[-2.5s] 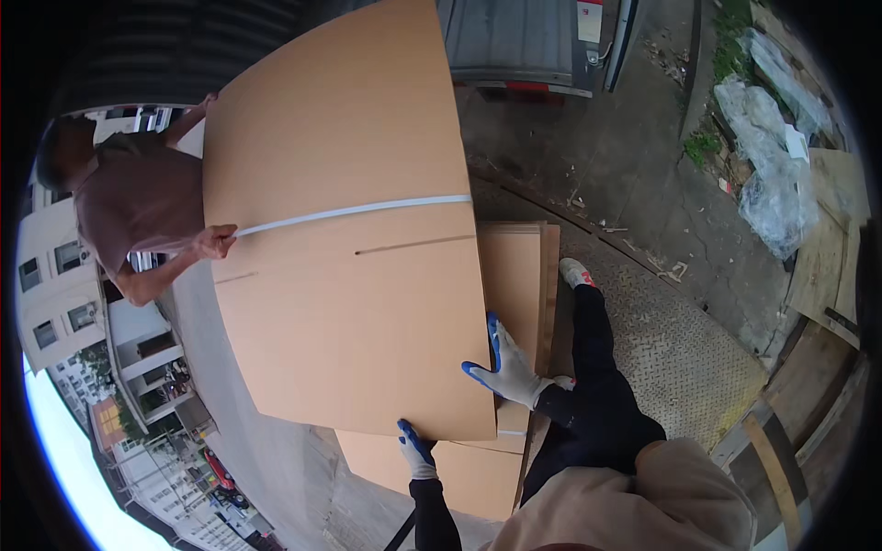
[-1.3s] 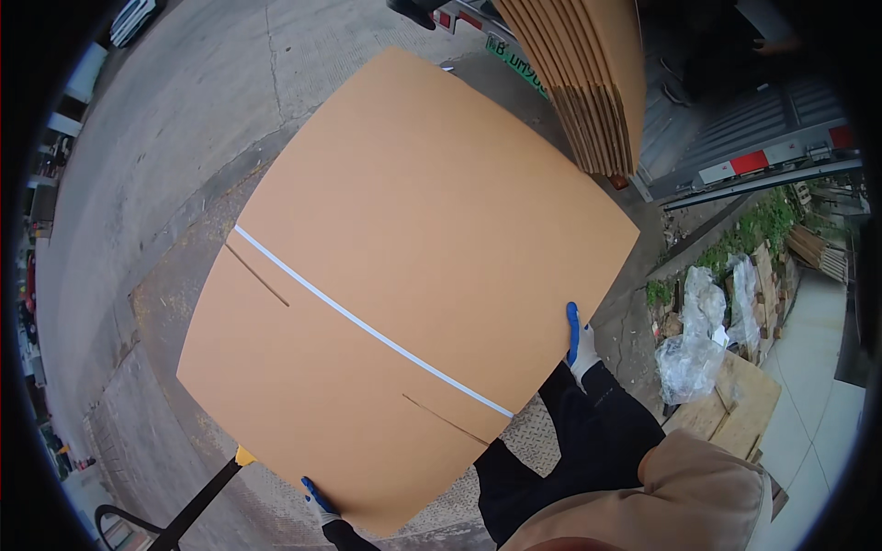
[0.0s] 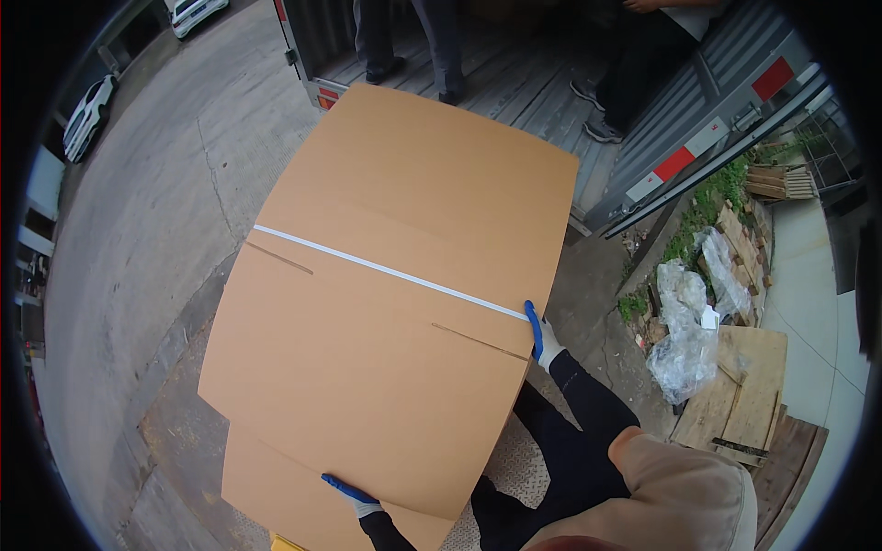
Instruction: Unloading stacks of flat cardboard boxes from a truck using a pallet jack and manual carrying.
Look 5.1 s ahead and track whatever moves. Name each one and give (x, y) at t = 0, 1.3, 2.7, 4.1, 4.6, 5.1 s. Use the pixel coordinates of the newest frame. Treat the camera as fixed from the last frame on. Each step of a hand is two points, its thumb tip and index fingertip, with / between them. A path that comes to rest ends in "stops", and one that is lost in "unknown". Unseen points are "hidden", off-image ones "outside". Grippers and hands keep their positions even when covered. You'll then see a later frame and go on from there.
strapped bundle of flat cardboard boxes: (397, 282) (433, 275) (628, 10) (511, 148) stops
strapped bundle of flat cardboard boxes: (283, 496) (283, 496) (283, 496) (357, 428) (378, 386) (395, 344)
left hand: (321, 473)/(330, 450) (325, 400)/(328, 388) outside outside outside (385, 541)/(386, 536)
right hand: (529, 305)/(524, 305) (583, 280)/(561, 276) (711, 133)/(694, 126) (520, 317)/(540, 285) (510, 275)/(521, 254) (526, 223)/(535, 207)

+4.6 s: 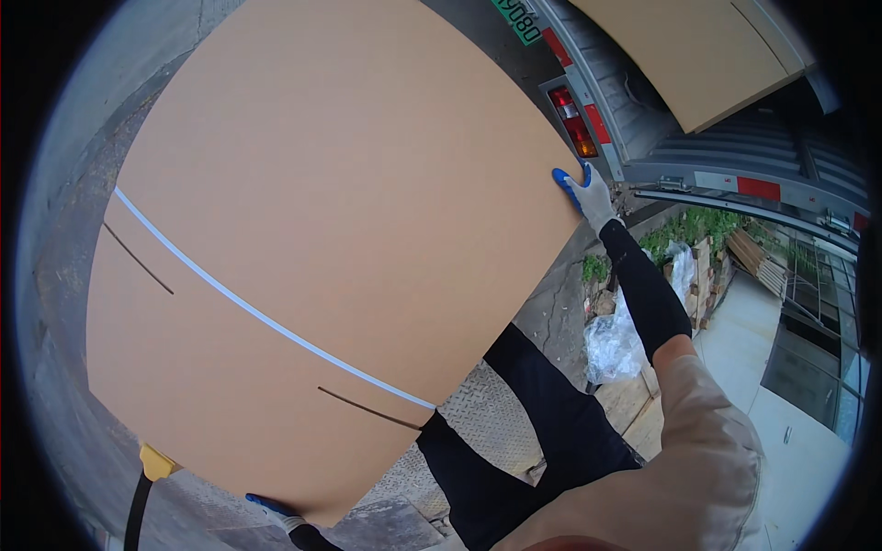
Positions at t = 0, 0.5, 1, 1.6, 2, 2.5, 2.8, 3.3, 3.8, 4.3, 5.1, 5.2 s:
strapped bundle of flat cardboard boxes: (324, 241) (396, 169) (321, 254) (424, 180) (455, 143) (439, 154) (479, 144) (483, 118) (624, 67) hidden hidden hidden
strapped bundle of flat cardboard boxes: hidden hidden hidden hidden hidden hidden hidden (271, 336) (271, 336) (271, 336) (287, 284) (289, 274)
left hand: (254, 493)/(256, 473) (270, 462)/(270, 449) (268, 454)/(277, 436) (336, 452)/(340, 433) (345, 453)/(344, 436) (346, 445)/(341, 426) (346, 435)/(337, 413) (390, 392)/(361, 368) (814, 251)/(784, 292) (642, 394)/(619, 369) (239, 446)/(243, 432) (242, 449)/(247, 433)
right hand: (558, 174)/(576, 160) (599, 133)/(610, 124) (596, 192)/(569, 186) (607, 154)/(580, 145) (615, 167)/(595, 158) (629, 169)/(607, 157) (680, 151)/(654, 139) (700, 82)/(672, 72) (669, 224)/(642, 208) (775, 131)/(745, 96) (486, 265)/(488, 259) (488, 265)/(492, 259)

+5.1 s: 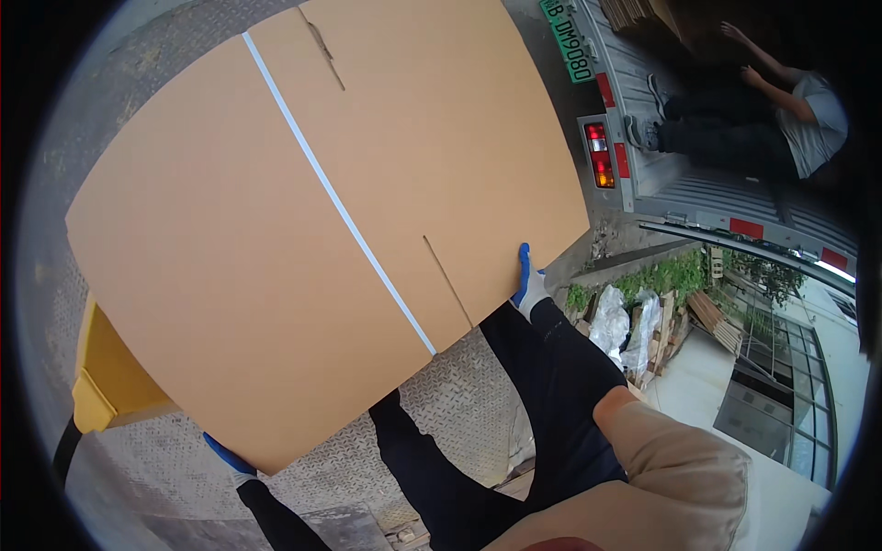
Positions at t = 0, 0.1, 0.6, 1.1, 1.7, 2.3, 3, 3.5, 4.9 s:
strapped bundle of flat cardboard boxes: (331, 220) (336, 210) (335, 223) (486, 202) (588, 174) (731, 205) (702, 133) (595, 132) hidden
strapped bundle of flat cardboard boxes: hidden hidden hidden hidden (282, 262) (282, 262) (282, 262) (282, 262) (778, 61)
left hand: (206, 430)/(212, 413) (211, 434)/(217, 415) (266, 542)/(264, 519) outside (487, 517)/(458, 497) (658, 420)/(615, 385) (413, 542)/(455, 435) (236, 451)/(247, 448) unknown
right hand: (522, 247)/(517, 245) (523, 248)/(519, 247) (527, 292)/(499, 281) (612, 298)/(578, 269) (669, 193)/(660, 178) (767, 157)/(759, 150) (799, 209)/(809, 184) (658, 285)/(631, 253) (838, 156)/(819, 121)

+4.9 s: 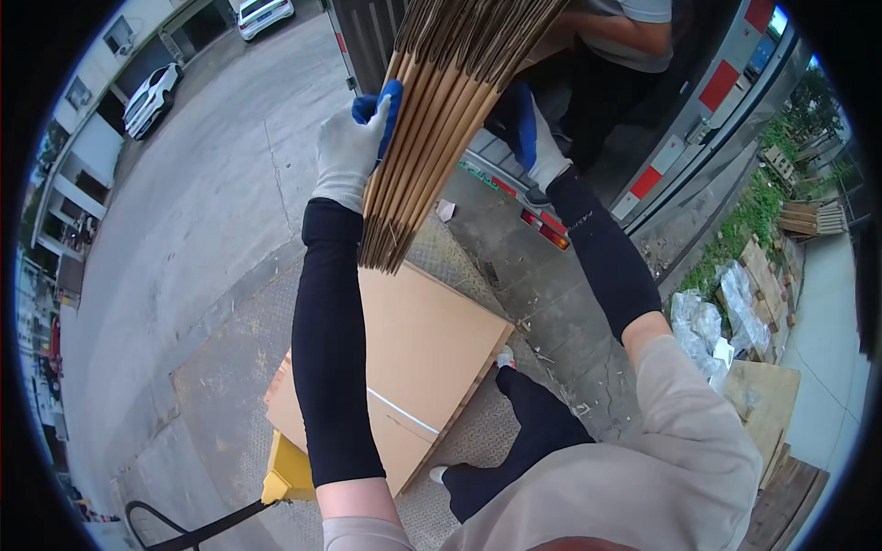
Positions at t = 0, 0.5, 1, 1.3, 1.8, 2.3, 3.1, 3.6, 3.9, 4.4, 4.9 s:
strapped bundle of flat cardboard boxes: (407, 365) (407, 365) (407, 365) (407, 365) (403, 434) (386, 412) (360, 393) (343, 369) (334, 348) (286, 324) (277, 260)
left hand: (389, 99)/(376, 106) (313, 436)/(328, 431) outside (381, 529)/(389, 533) (367, 497)/(375, 490) (365, 496)/(377, 489) (358, 520)/(360, 518) (282, 476)/(293, 484) (272, 424)/(279, 452) (306, 346)/(283, 381) (380, 237)/(320, 239)
right hand: (521, 87)/(503, 85) (620, 462)/(615, 469) (586, 399)/(589, 408) (488, 366)/(490, 369) (458, 412)/(456, 409) (458, 418)/(452, 419) (462, 422)/(456, 424) (447, 360)/(448, 371) (452, 337)/(447, 352) (473, 306)/(453, 325) (504, 274)/(482, 302)

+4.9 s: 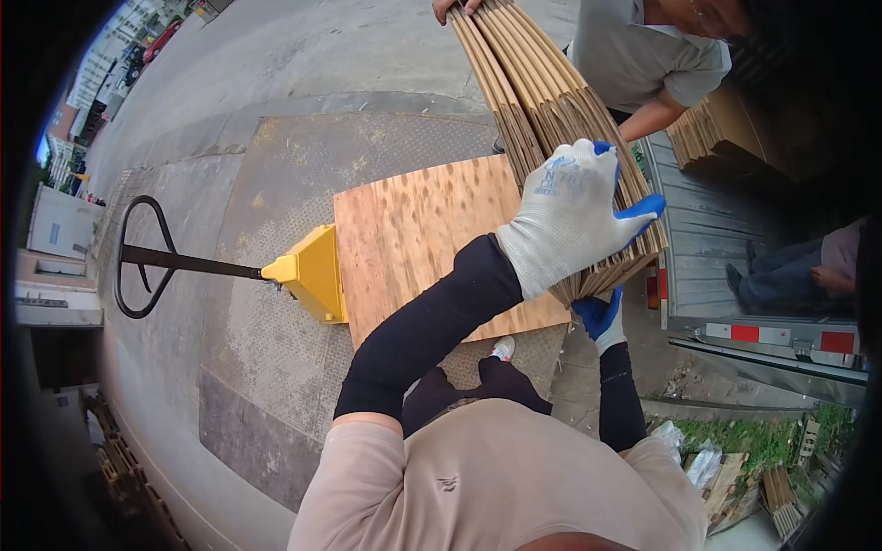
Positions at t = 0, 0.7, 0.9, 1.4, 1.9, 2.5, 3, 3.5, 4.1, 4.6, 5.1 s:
strapped bundle of flat cardboard boxes: (558, 145) (467, 255) (467, 255) hidden hidden hidden hidden hidden hidden hidden hidden
yellow pallet jack: (309, 273) (309, 273) (309, 273) (309, 273) (231, 318) (227, 294) (151, 286) (146, 286) (153, 288) (138, 306) (135, 305)
plywood-topped wooden pallet: (434, 241) (434, 241) (434, 241) (434, 241) (434, 241) (162, 308) (120, 284) (214, 276) (209, 274) (168, 301) (157, 300)
left hand: (645, 214)/(597, 164) (343, 392)/(325, 368) (294, 445)/(273, 424) (220, 480)/(226, 467) (182, 461)/(190, 456) (111, 286)/(114, 273) (124, 260)/(129, 251) (153, 292)/(157, 287) (158, 301)/(163, 295) (147, 306)/(151, 297) (143, 308)/(150, 299)
right hand: (615, 286)/(582, 288) (568, 347)/(547, 354) (491, 347)/(479, 356) (223, 308)/(245, 307) (134, 218)/(142, 215) (139, 254)/(145, 253) (120, 280)/(123, 281) (151, 308)/(157, 311) (159, 314)/(163, 317) (147, 320)/(152, 325) (145, 321)/(150, 326)

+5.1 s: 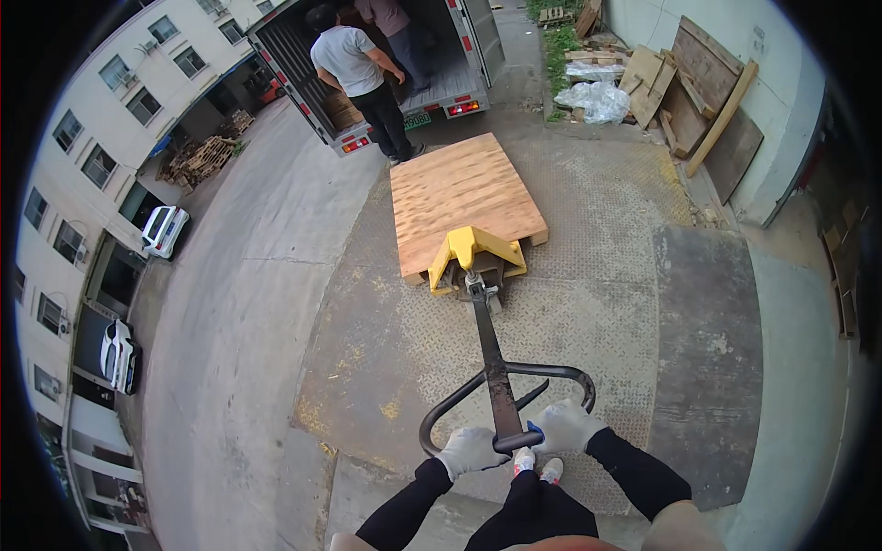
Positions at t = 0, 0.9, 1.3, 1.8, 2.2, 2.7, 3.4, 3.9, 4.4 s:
yellow pallet jack: (473, 255) (472, 257) (487, 263) (542, 283) (681, 352) (790, 371) hidden hidden hidden
plywood-topped wooden pallet: (462, 197) (466, 197) (486, 208) (554, 228) (685, 286) (785, 316) hidden hidden hidden
left hand: (509, 463)/(491, 456) (517, 491)/(498, 485) (515, 491)/(502, 485) (523, 480)/(505, 483) (625, 462)/(616, 471) (763, 417)/(767, 426) unknown
right hand: (538, 454)/(547, 441) (540, 482)/(546, 468) (545, 482)/(549, 466) (550, 471)/(553, 453) (738, 481)/(738, 476) outside unknown

